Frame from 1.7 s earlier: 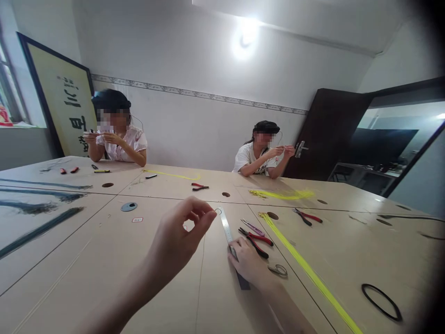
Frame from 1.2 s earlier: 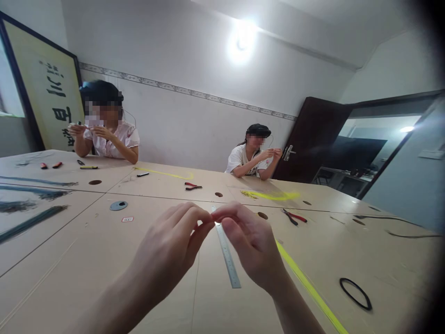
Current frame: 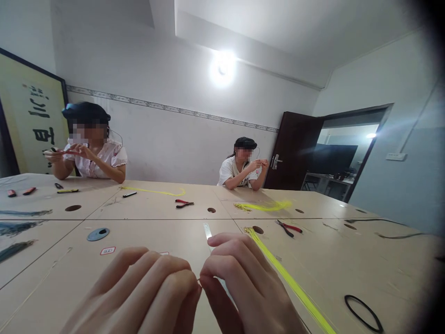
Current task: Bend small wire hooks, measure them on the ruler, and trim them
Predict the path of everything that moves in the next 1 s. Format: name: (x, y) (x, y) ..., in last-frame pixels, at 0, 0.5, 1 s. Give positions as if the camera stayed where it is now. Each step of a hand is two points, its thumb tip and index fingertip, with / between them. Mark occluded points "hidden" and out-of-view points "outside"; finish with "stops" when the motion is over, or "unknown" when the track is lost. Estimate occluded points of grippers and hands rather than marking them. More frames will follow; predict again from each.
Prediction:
small wire hook with yellow thread: (199, 281) (201, 303) (202, 258)
right hand: (205, 270)/(200, 285) (209, 279)/(202, 300) (217, 269)/(206, 268)

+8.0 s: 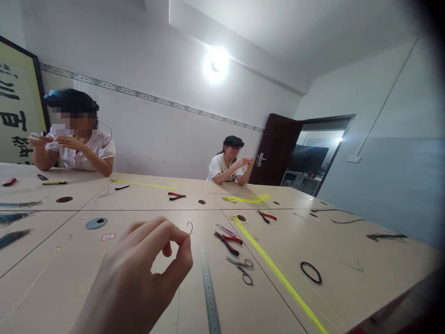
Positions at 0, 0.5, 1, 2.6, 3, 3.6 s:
small wire hook with yellow thread: (191, 228) (188, 227) (183, 221) (195, 223) (196, 224) (196, 227)
steel ruler: (208, 286) (241, 257) (269, 232) (205, 152) (211, 205) (204, 209)
left hand: (179, 239)/(177, 253) (176, 239)/(174, 253) (169, 232)/(171, 246) unknown

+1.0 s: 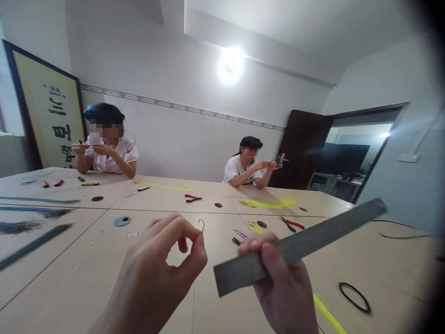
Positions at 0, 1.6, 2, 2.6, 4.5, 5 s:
small wire hook with yellow thread: (202, 225) (214, 228) (215, 229) (216, 231) hidden hidden
steel ruler: (302, 245) (224, 154) (231, 210) (222, 213) (288, 193) (190, 225)
right hand: (260, 244)/(252, 255) (219, 232)/(212, 232) (221, 216)/(215, 226) (216, 219)/(208, 232) (271, 192)/(262, 197) (178, 233)/(180, 245)

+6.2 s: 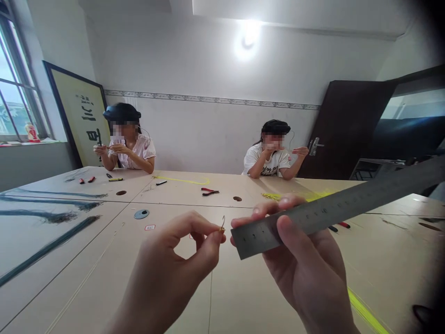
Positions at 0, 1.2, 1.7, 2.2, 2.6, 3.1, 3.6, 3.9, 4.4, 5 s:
small wire hook with yellow thread: (223, 223) (216, 222) (220, 227) (214, 223) (216, 220) (212, 221) (214, 220) (215, 219) (222, 228) (228, 238)
steel ruler: (334, 208) (340, 213) (346, 220) (339, 180) (317, 185) (233, 208) (232, 212) (369, 206) (375, 248) (357, 244)
left hand: (210, 233)/(220, 250) (209, 233)/(209, 252) (210, 237)/(211, 258) (209, 233)/(211, 255) (208, 228)/(212, 246) (206, 230)/(207, 248) (206, 230)/(210, 245) (207, 228)/(209, 245) (213, 240)/(212, 261) (217, 251)/(218, 275)
right hand: (279, 215)/(283, 206) (269, 209)/(265, 216) (264, 224)/(267, 224) (289, 184)/(268, 200) (263, 217)/(252, 250) (222, 212)/(227, 239) (218, 212)/(225, 246) (295, 212)/(269, 234) (310, 226)/(286, 237) (303, 232)/(281, 248)

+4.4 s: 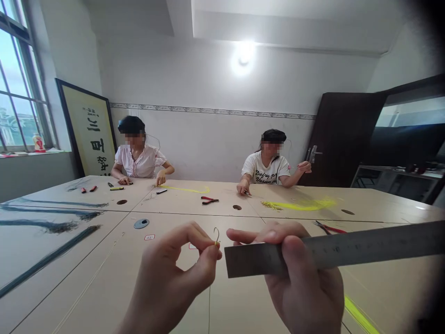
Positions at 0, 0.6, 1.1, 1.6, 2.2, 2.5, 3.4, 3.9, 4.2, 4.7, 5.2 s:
small wire hook with yellow thread: (217, 236) (222, 244) (218, 238) (214, 235) (221, 243) (222, 245) (210, 237) (223, 247) (223, 252) stops
steel ruler: (337, 250) (322, 247) (289, 218) (335, 255) (328, 240) (329, 243) (352, 251) (317, 265) (317, 268) (313, 269) (312, 269)
left hand: (209, 247)/(208, 267) (211, 257)/(212, 278) (208, 251)/(209, 270) (207, 247)/(205, 266) (212, 252)/(216, 271) (212, 255)/(217, 276) (200, 246)/(202, 269) (208, 259)/(209, 282) (209, 264)/(207, 287) (206, 265)/(204, 292) (207, 265)/(207, 292)
right hand: (290, 232)/(269, 243) (283, 238)/(264, 252) (277, 215)/(259, 244) (293, 236)/(274, 242) (257, 242)/(261, 242) (260, 242)/(260, 244) (262, 253)/(266, 252) (264, 255)/(265, 256) (270, 259)/(270, 262) (270, 261)/(270, 261) (274, 263)/(271, 265)

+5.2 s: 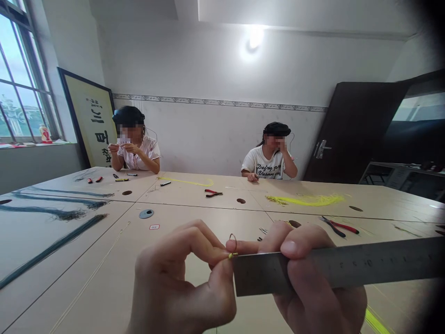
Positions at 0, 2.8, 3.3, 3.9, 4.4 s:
steel ruler: (341, 265) (350, 256) (349, 255) (368, 257) (345, 258)
right hand: (292, 257)/(291, 259) (297, 248)/(272, 245) (296, 248)/(268, 244) (285, 249)/(281, 251) (287, 253)/(284, 257)

